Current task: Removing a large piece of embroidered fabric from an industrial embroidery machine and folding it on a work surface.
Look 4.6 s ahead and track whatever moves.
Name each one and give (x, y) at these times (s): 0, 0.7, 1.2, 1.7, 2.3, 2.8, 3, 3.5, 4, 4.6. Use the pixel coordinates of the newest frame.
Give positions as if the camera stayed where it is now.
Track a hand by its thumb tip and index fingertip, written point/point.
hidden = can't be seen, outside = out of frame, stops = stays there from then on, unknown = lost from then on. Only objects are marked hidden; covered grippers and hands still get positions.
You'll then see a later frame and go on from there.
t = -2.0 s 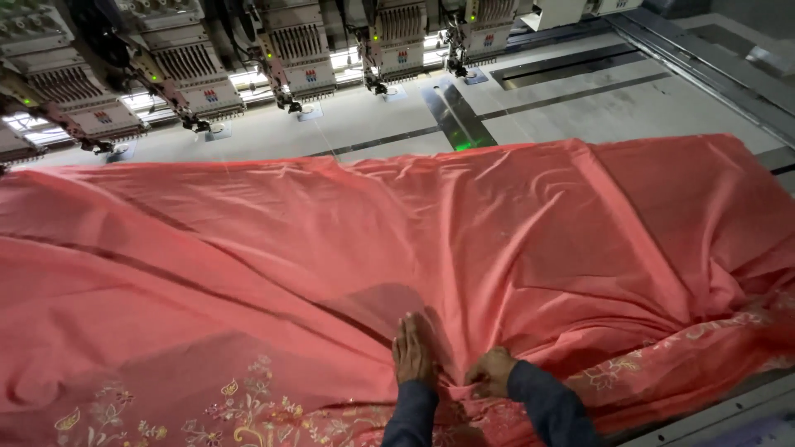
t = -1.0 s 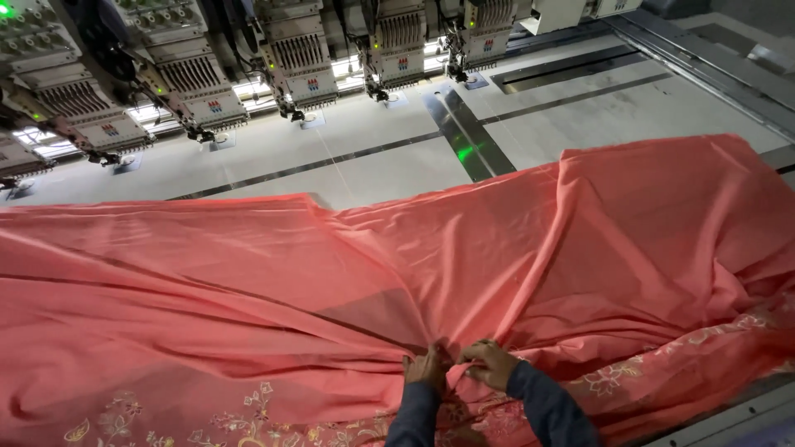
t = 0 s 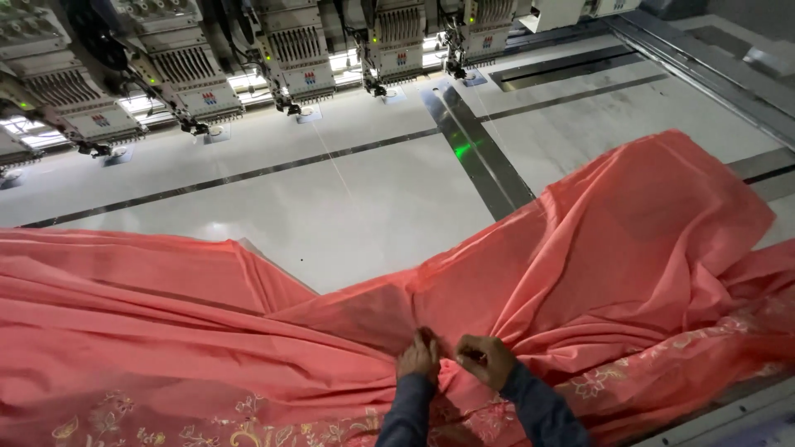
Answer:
coral embroidered fabric: (391, 348) (394, 364) (383, 370) (390, 365) (380, 359) (384, 357) (386, 354) (368, 364) (282, 384) (241, 370)
left hand: (434, 341)/(419, 332) (459, 362)/(453, 356) (420, 319)/(404, 307) (433, 326)/(443, 332) (441, 340)/(447, 327) (447, 335)/(449, 348) (453, 335)/(456, 344) (421, 345)/(428, 356) (347, 365)/(349, 360) (329, 351)/(312, 337)
right hand: (457, 357)/(459, 360) (441, 340)/(442, 336) (453, 361)/(448, 359) (451, 372)/(447, 369) (413, 282)/(405, 288) (421, 301)/(415, 297) (429, 307)/(423, 301) (436, 311)/(425, 297) (418, 340)/(413, 334) (356, 365)/(348, 364)

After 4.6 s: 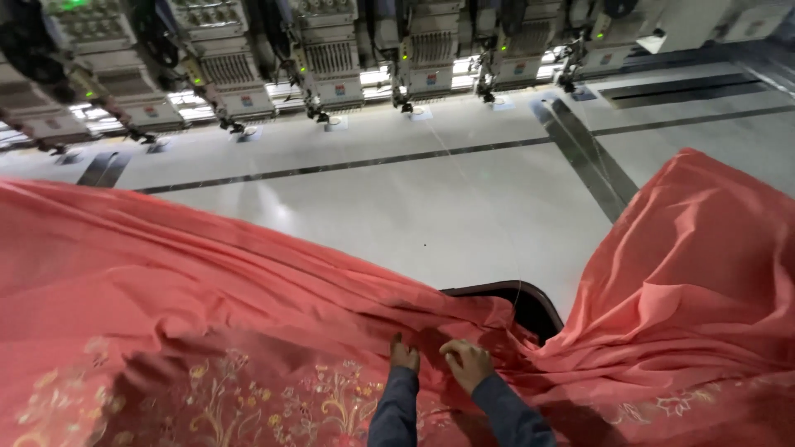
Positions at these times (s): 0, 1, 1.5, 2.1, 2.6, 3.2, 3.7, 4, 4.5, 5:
coral embroidered fabric: (335, 341) (196, 353) (24, 338) (24, 338) (24, 338) (24, 338) (24, 338) (24, 338) (24, 338) (33, 356)
left hand: (413, 338)/(395, 322) (394, 376)/(398, 374) (362, 384)/(367, 377) (236, 444)/(245, 421) outside outside outside outside outside outside
right hand: (449, 353)/(440, 351) (430, 324)/(417, 321) (371, 359)/(365, 355) (257, 416)/(249, 414) outside/(135, 446) outside outside (64, 429)/(77, 407) (20, 446)/(19, 443) outside

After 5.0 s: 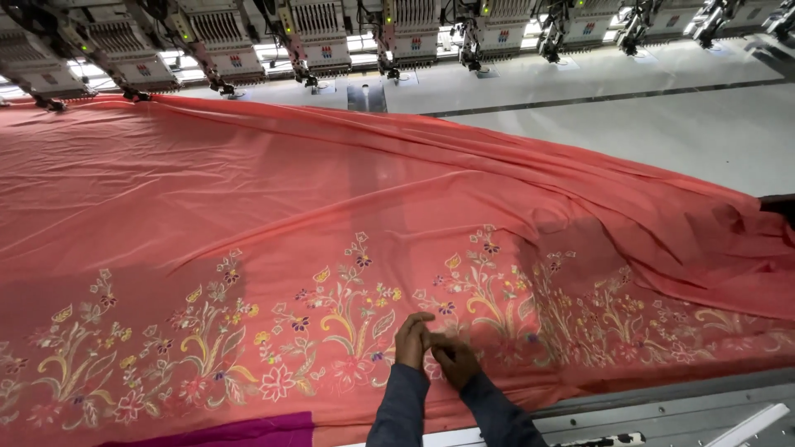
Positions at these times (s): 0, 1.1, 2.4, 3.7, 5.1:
coral embroidered fabric: (373, 261) (356, 250) (80, 290) (134, 246) outside
left hand: (422, 323)/(434, 318) (416, 317)/(417, 305) (189, 415)/(201, 398) (215, 315)/(223, 313) (104, 359)/(119, 350)
right hand: (437, 349)/(432, 352) (438, 363)/(428, 366) (208, 407)/(205, 396) (216, 339)/(216, 330) (113, 368)/(115, 363)

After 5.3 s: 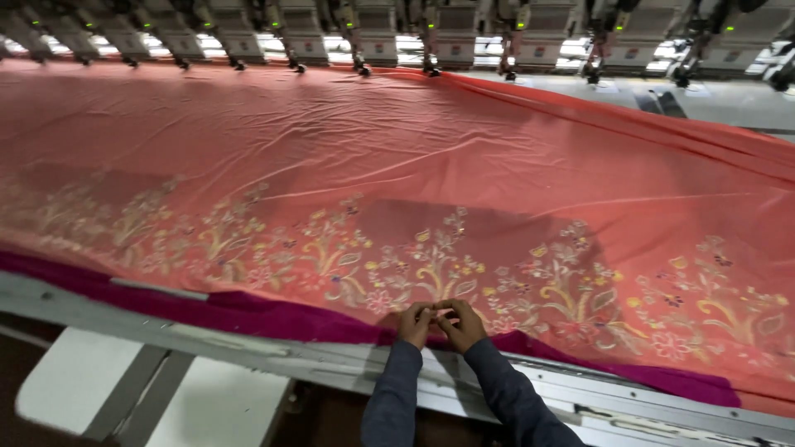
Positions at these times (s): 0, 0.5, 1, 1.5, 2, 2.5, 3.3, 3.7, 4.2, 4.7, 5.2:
coral embroidered fabric: (397, 205) (397, 205) (397, 205) (397, 205) (397, 205) (397, 205) (397, 205) (254, 202) (270, 203) (274, 207) (278, 192)
white fabric clamp strip: (159, 289) (159, 289) (159, 289) (159, 289) (159, 289) (176, 306) (175, 304) (136, 298) (82, 327) hidden hidden
left hand: (428, 307)/(436, 304) (349, 322)/(357, 317) (289, 308)/(297, 303) (231, 300)/(241, 294) (221, 300)/(230, 297) (214, 307)/(218, 307) (215, 307)/(217, 306) (189, 281)/(200, 297) (196, 306)/(200, 313) (206, 297)/(217, 301) (233, 252)/(242, 254)
right hand: (441, 315)/(437, 305) (354, 324)/(352, 313) (292, 307)/(291, 301) (228, 296)/(229, 289) (224, 297)/(224, 293) (209, 313)/(223, 307) (211, 312)/(226, 301) (183, 314)/(194, 308) (146, 365)/(158, 342) (243, 288)/(247, 273) (267, 256)/(273, 259)

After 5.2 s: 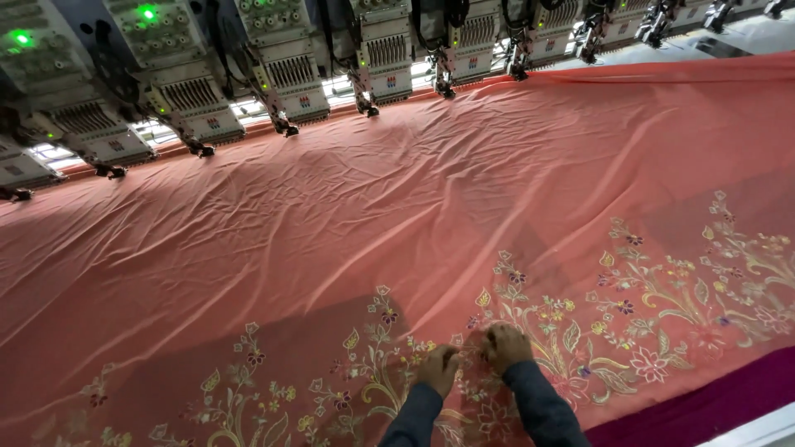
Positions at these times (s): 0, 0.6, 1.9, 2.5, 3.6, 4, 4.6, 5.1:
coral embroidered fabric: (397, 261) (371, 270) (262, 304) (249, 312) (171, 344) (131, 351) (90, 353) (47, 326)
left hand: (459, 353)/(459, 351) (451, 333)/(462, 332) (338, 353)/(346, 359) (327, 372)/(333, 368) (209, 413)/(174, 414) (210, 398)/(225, 392) (161, 403)/(176, 400) (188, 413)/(202, 403)
right hand: (486, 338)/(491, 337) (487, 369)/(472, 378) (344, 393)/(340, 392) (346, 399)/(337, 401) (294, 441)/(281, 443) (219, 437)/(220, 420) outside outside/(183, 428)

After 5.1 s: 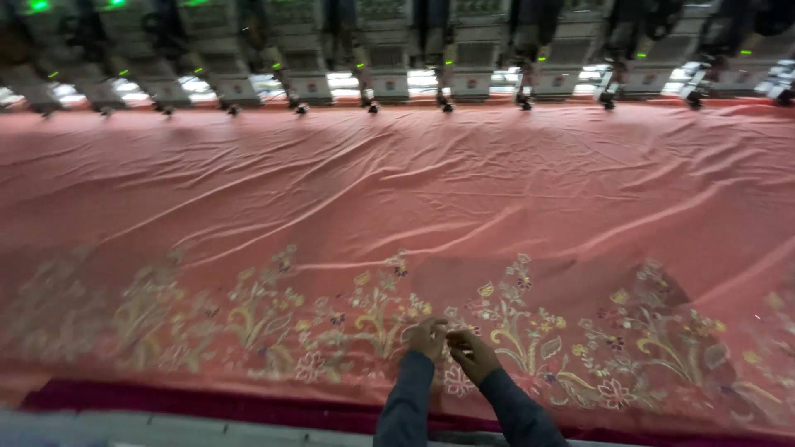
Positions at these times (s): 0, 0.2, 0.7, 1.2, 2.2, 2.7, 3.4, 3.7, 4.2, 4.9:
left hand: (444, 324)/(449, 321) (422, 337)/(427, 333) (355, 361)/(363, 350) (228, 409)/(239, 392) (67, 371)/(90, 356) outside outside outside outside outside
right hand: (448, 346)/(447, 334) (428, 355)/(424, 342) (369, 370)/(371, 352) (262, 401)/(261, 377) (74, 375)/(99, 356) outside outside outside outside outside

